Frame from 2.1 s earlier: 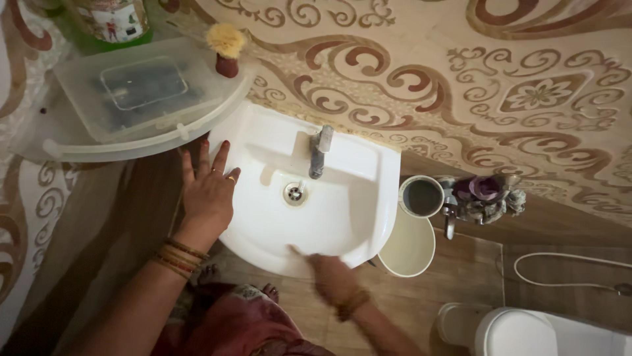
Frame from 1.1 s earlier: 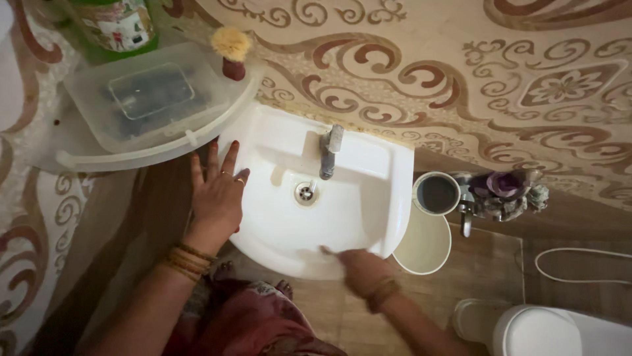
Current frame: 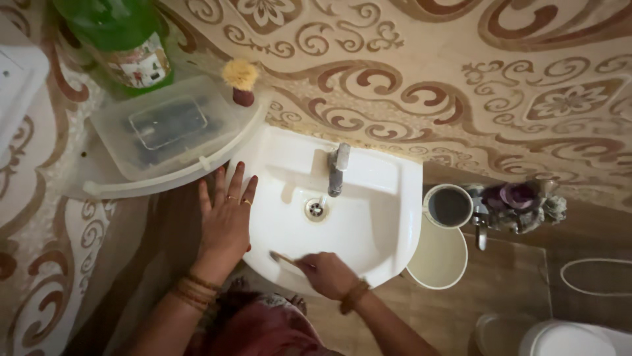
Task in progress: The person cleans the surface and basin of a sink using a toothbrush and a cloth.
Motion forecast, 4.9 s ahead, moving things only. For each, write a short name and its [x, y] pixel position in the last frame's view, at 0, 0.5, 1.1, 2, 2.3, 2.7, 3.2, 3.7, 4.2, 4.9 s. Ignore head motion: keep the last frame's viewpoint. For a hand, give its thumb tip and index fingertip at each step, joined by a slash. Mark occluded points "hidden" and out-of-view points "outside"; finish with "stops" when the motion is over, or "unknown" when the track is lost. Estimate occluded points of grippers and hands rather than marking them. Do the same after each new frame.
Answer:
orange toothbrush: [290, 262] [269, 212] [265, 184] [339, 196] [401, 199] [382, 189] [371, 186] [346, 184] [344, 187] [367, 192]
left hand: [243, 236]/[252, 180] [245, 243]/[246, 173] [241, 243]/[241, 172] [243, 242]/[240, 174] [244, 244]/[239, 176] [250, 245]/[239, 177] [248, 244]/[236, 178] [249, 243]/[233, 177] stops
right hand: [298, 260]/[299, 264] [281, 220]/[278, 225] [277, 200]/[273, 210] [359, 203]/[354, 204] [412, 199]/[420, 201] [402, 183]/[403, 183] [389, 183]/[391, 183] [367, 185]/[356, 185] [358, 185]/[360, 185] [385, 194]/[384, 194]

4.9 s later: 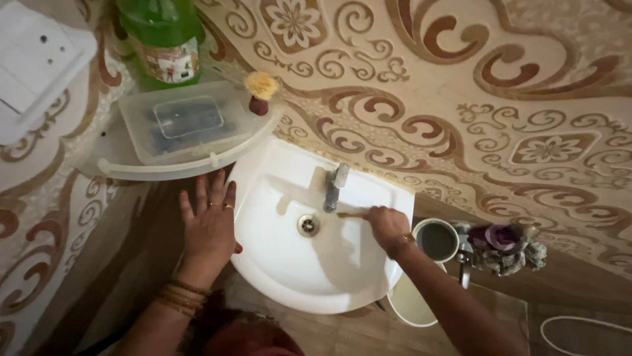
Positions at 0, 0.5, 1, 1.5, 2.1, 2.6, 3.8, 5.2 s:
orange toothbrush: [355, 216] [322, 205] [323, 198] [323, 198] [313, 200] hidden [274, 180] [278, 200]
right hand: [372, 219]/[372, 219] [342, 212]/[351, 214] [345, 207]/[356, 208] [346, 203]/[356, 205] [327, 197]/[331, 191] [317, 174]/[317, 174] [294, 179]/[295, 179] [295, 212]/[295, 217]

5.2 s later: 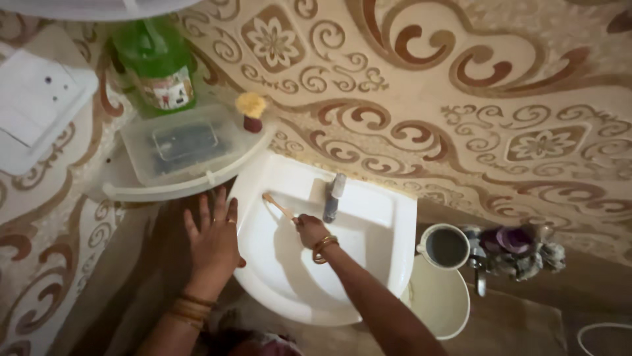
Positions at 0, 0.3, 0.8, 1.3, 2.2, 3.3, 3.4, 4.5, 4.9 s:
orange toothbrush: [282, 210] [306, 225] [284, 212] [281, 208] [298, 220] [283, 211] [293, 218] [290, 214] [276, 214]
right hand: [299, 220]/[300, 225] [315, 230]/[321, 236] [298, 224]/[302, 232] [293, 221]/[295, 223] [313, 232]/[317, 233] [303, 223]/[307, 228] [308, 226]/[310, 230] [307, 229]/[311, 230] [291, 222]/[298, 238]

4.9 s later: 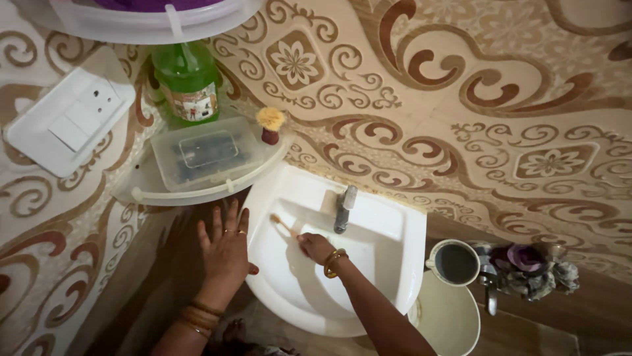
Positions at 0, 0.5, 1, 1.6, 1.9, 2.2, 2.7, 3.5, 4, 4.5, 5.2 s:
orange toothbrush: [287, 228] [291, 229] [274, 260] [325, 284] [283, 274] [289, 258] [340, 245] [297, 239] [298, 246] [296, 265] [290, 263]
right hand: [301, 237]/[308, 253] [306, 244]/[303, 238] [294, 274]/[296, 278] [332, 297]/[331, 295] [297, 283]/[305, 288] [304, 265]/[307, 270] [347, 254]/[350, 257] [310, 255]/[315, 261] [310, 256]/[316, 263] [313, 272]/[322, 279] [304, 270]/[311, 275]

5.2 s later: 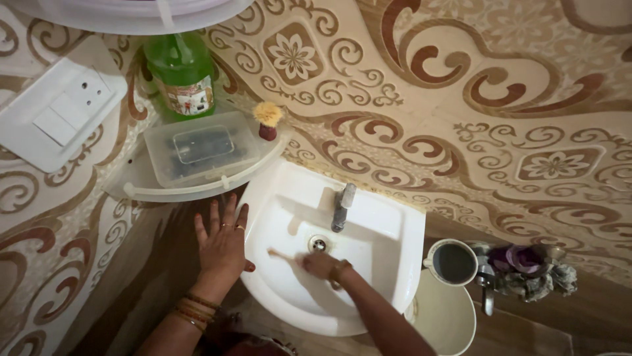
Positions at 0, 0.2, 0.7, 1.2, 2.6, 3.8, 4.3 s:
orange toothbrush: [287, 258] [294, 232] [294, 223] [286, 233] hidden [300, 274] [299, 274]
right hand: [301, 265]/[308, 270] [308, 248]/[310, 247] [304, 238]/[307, 244] [294, 241]/[297, 247] [317, 258]/[315, 260] [312, 278]/[324, 289] [310, 275]/[320, 283]

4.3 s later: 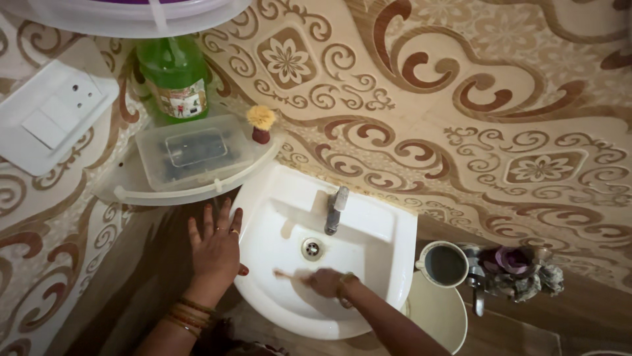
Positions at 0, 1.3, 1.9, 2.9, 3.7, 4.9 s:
orange toothbrush: [293, 278] [297, 252] [305, 285] [295, 253] [293, 296] [292, 226]
right hand: [304, 279]/[314, 287] [317, 265]/[308, 262] [319, 290]/[321, 294] [309, 262]/[308, 265] [313, 299]/[328, 302] [299, 247]/[305, 251]

